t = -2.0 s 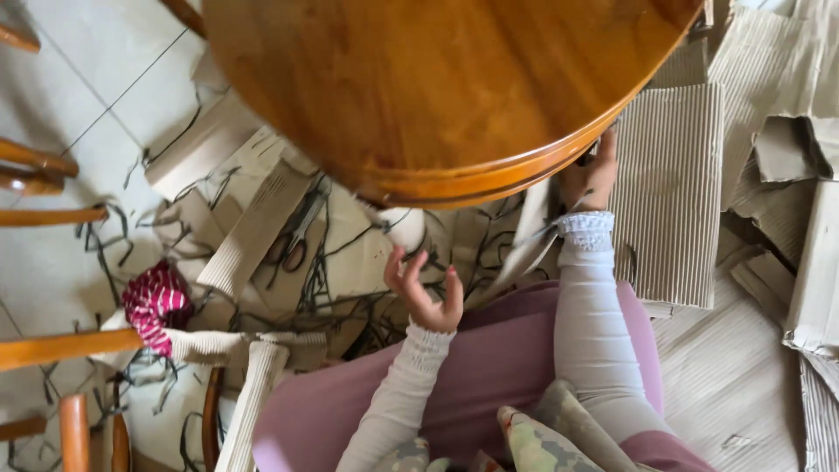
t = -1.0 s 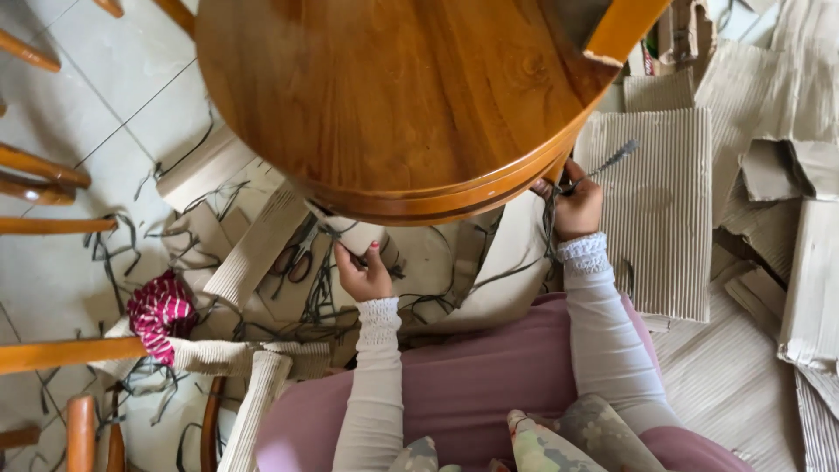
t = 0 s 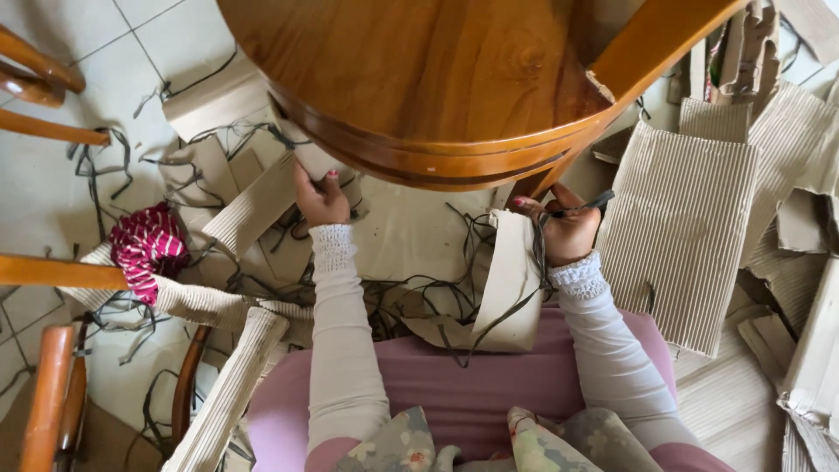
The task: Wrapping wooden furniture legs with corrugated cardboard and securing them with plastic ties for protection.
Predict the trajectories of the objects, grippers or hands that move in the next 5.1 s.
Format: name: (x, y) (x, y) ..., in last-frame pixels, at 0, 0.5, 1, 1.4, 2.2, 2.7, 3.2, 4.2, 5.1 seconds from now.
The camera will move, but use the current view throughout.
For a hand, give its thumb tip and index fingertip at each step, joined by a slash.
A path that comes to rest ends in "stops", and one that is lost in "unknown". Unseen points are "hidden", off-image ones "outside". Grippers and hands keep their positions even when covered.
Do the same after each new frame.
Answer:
round wooden chair: (439, 66) (423, 57) (384, 75) (360, 110) (368, 212) stops
corrugated cardboard strip: (507, 286) (518, 283) (460, 316) (424, 324) (423, 291) (525, 202) (461, 234) (457, 241) (415, 235)
black plastic tie: (540, 243) (547, 230) (488, 254) (465, 260) (513, 312) (549, 254) (515, 265) (505, 272) (510, 293)
left hand: (333, 166)/(299, 150) (439, 208)/(395, 173) (376, 223)/(338, 162) (346, 226)/(307, 166) (396, 269)/(390, 258) (416, 272)/(405, 252) (457, 340)/(457, 313) (433, 309)/(435, 310) (410, 266)/(380, 279)
right hand: (507, 194)/(537, 176) (509, 190)/(516, 173) (445, 214)/(453, 197) (420, 215)/(433, 192) (463, 312)/(474, 288) (506, 236)/(512, 242) (473, 255)/(470, 244) (473, 249)/(466, 246) (489, 296)/(476, 283)

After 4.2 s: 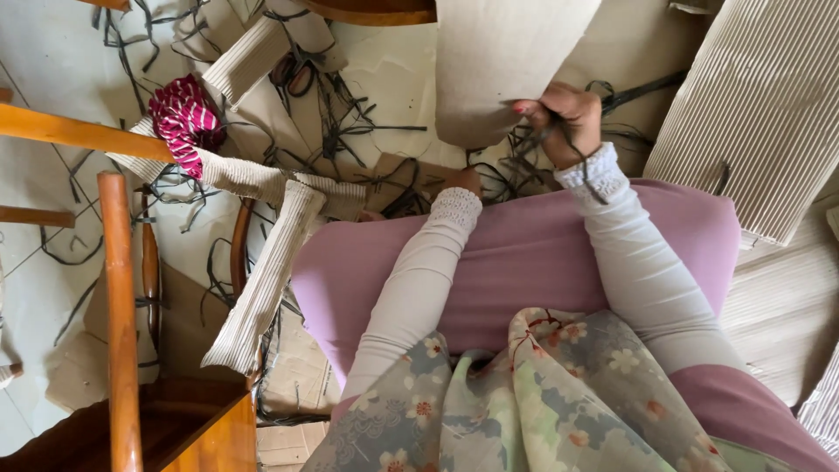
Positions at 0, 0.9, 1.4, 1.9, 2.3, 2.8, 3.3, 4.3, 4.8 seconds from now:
corrugated cardboard strip: (505, 63) (453, 56) (453, 56) (453, 56) (453, 56) (453, 56) (479, 53) (485, 61) (485, 58)
black plastic tie: (557, 131) (560, 154) (512, 170) (483, 140) (510, 132) (690, 176) (558, 100) (539, 59) (535, 64)
left hand: (470, 195)/(473, 194) (447, 118)/(413, 135) (514, 146)/(515, 139) (487, 135)/(483, 123) (479, 138)/(474, 133) (448, 107)/(389, 76) (480, 104)/(428, 73) (469, 80)/(432, 88) (469, 78)/(431, 85)
right hand: (521, 102)/(513, 100) (535, 158)/(521, 142) (482, 203)/(474, 172) (533, 221)/(491, 148) (556, 136)/(546, 127) (664, 120)/(665, 109) (547, 60)/(536, 47) (521, 47)/(510, 43) (530, 40)/(515, 37)

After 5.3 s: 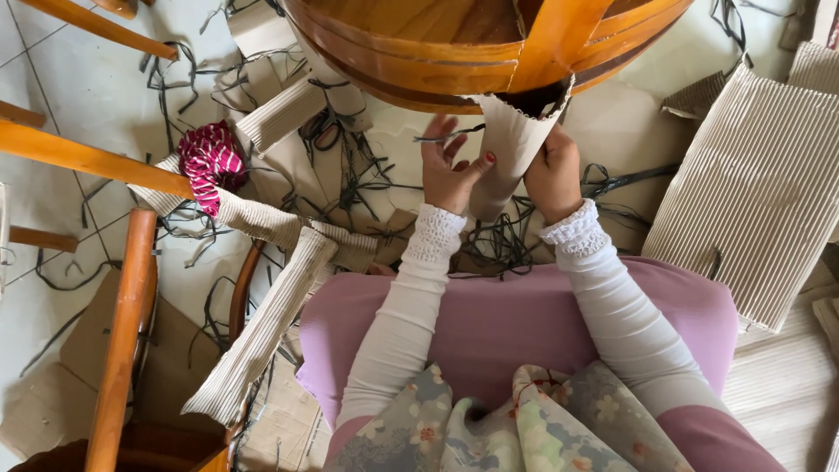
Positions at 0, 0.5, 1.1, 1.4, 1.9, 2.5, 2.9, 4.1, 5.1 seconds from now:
corrugated cardboard strip: (513, 144) (513, 147) (521, 121) (518, 129) (511, 149) (522, 149) (518, 164) (517, 171) (523, 173)
black plastic tie: (459, 134) (480, 139) (515, 158) (506, 162) (481, 187) (599, 153) (592, 158) (576, 129) (572, 125)
left hand: (498, 155)/(443, 119) (486, 152)/(473, 154) (509, 161)/(517, 166) (496, 156)/(492, 156) (474, 150)/(473, 156) (491, 145)/(493, 132) (487, 155)/(489, 128) (504, 189)/(502, 145) (511, 166)/(505, 150)
right hand: (529, 131)/(515, 124) (537, 134)/(525, 121) (523, 152)/(547, 131) (520, 144)/(543, 137) (535, 146)/(576, 136) (536, 147)/(573, 124) (542, 152)/(564, 133) (536, 176)/(566, 129) (534, 154)/(540, 151)

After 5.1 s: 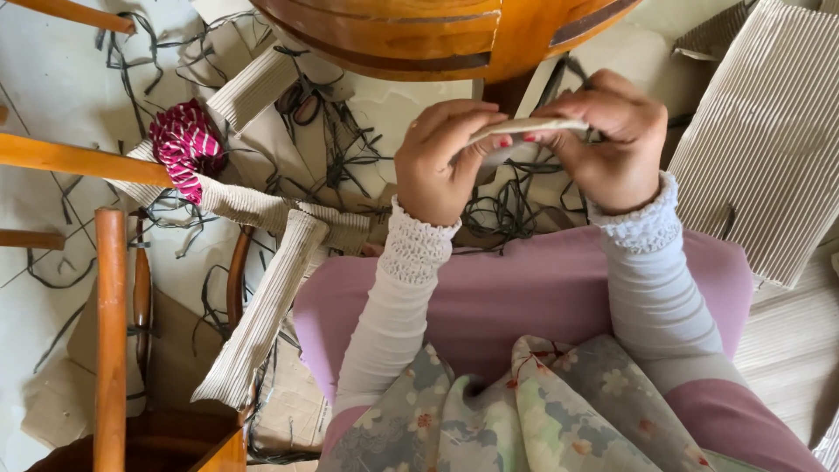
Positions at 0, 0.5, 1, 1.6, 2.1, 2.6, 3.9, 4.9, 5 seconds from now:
corrugated cardboard strip: (515, 142) (508, 142) (503, 139) (501, 132) (516, 133) (509, 128) (496, 123) (492, 133) (492, 133)
black plastic tie: (573, 76) (592, 59) (590, 62) (586, 59) (588, 52) (599, 49) (557, 71) (652, 69) (654, 91)
left hand: (504, 130)/(496, 111) (459, 124)/(475, 97) (477, 126)/(469, 103) (489, 110)/(482, 99) (503, 106)/(494, 92) (481, 95)/(460, 95) (462, 101)/(453, 87) (400, 114)/(398, 102) (396, 113)/(396, 103)
right hand: (530, 114)/(537, 110) (535, 112)/(544, 89) (535, 113)/(544, 92) (531, 105)/(534, 93) (528, 94)/(539, 93) (532, 89)/(549, 68) (561, 57)/(544, 84) (705, 51)/(701, 58) (703, 54)/(712, 55)

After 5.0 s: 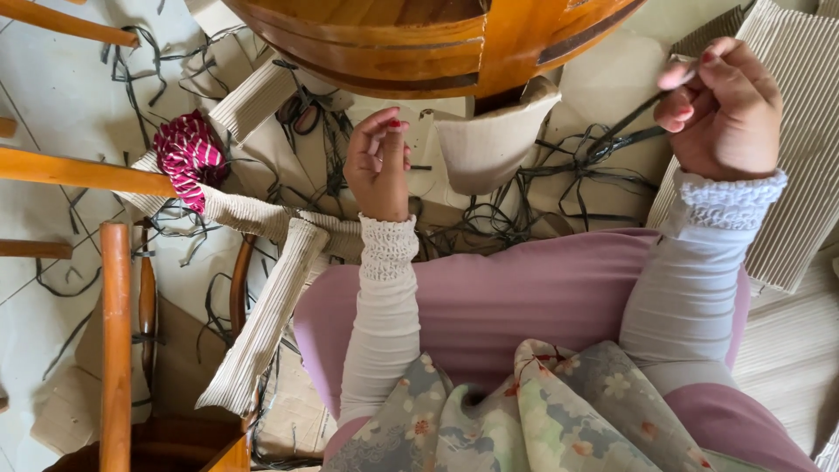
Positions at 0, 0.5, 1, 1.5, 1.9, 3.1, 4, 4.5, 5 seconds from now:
corrugated cardboard strip: (489, 144) (489, 144) (489, 144) (489, 144) (489, 144) (496, 116) (500, 118) (499, 127) (503, 120)
black plastic tie: (652, 101) (618, 83) (584, 69) (570, 107) (555, 86) (511, 176) (481, 133) (511, 121) (522, 149)
left hand: (395, 125)/(395, 115) (393, 128)/(395, 113) (408, 118)/(398, 105) (402, 117)/(410, 103) (394, 136)/(397, 115) (493, 173)/(511, 205) (454, 113)/(465, 110) (458, 116)/(460, 111) (480, 126)/(484, 128)
right hand: (701, 64)/(709, 65) (637, 84)/(650, 85) (614, 71)/(633, 63) (557, 95)/(563, 83) (585, 116)/(604, 86) (486, 156)/(473, 132) (480, 143)/(479, 137) (525, 117)/(519, 121) (511, 144)/(508, 150)

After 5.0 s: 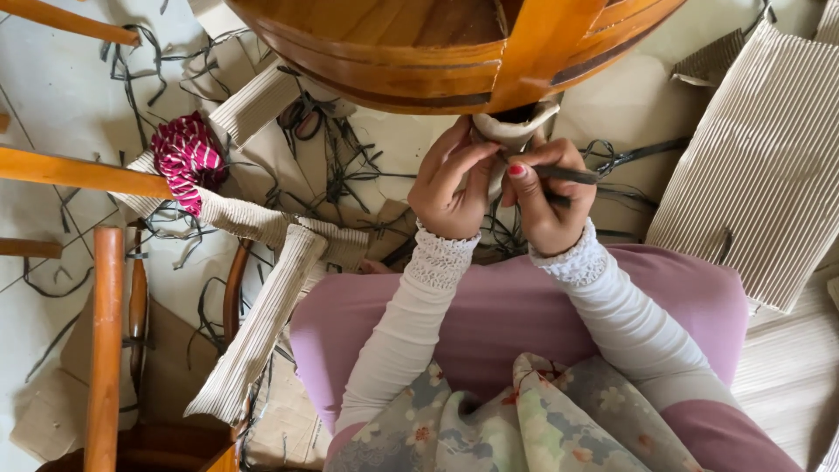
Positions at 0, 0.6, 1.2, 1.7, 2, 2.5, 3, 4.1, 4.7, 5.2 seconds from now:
black plastic tie: (527, 165) (534, 153) (554, 129) (548, 137) (545, 163) (524, 157) (512, 155) (509, 160) (507, 140) (506, 135)
left hand: (485, 141)/(490, 144) (501, 152)/(506, 153) (522, 146)/(534, 133) (530, 147)/(528, 133) (521, 171)/(535, 146) (516, 153)/(523, 140) (519, 164)/(519, 160) (514, 160)/(509, 162) (482, 142)/(479, 153) (496, 148)/(475, 147)
right hand: (516, 160)/(512, 166) (560, 133)/(547, 129) (569, 108)/(556, 105) (553, 157)/(550, 157) (503, 193)/(502, 198) (539, 156)/(536, 157) (537, 133)/(522, 139) (523, 155)/(527, 151) (566, 149)/(546, 160) (547, 123)/(535, 132)

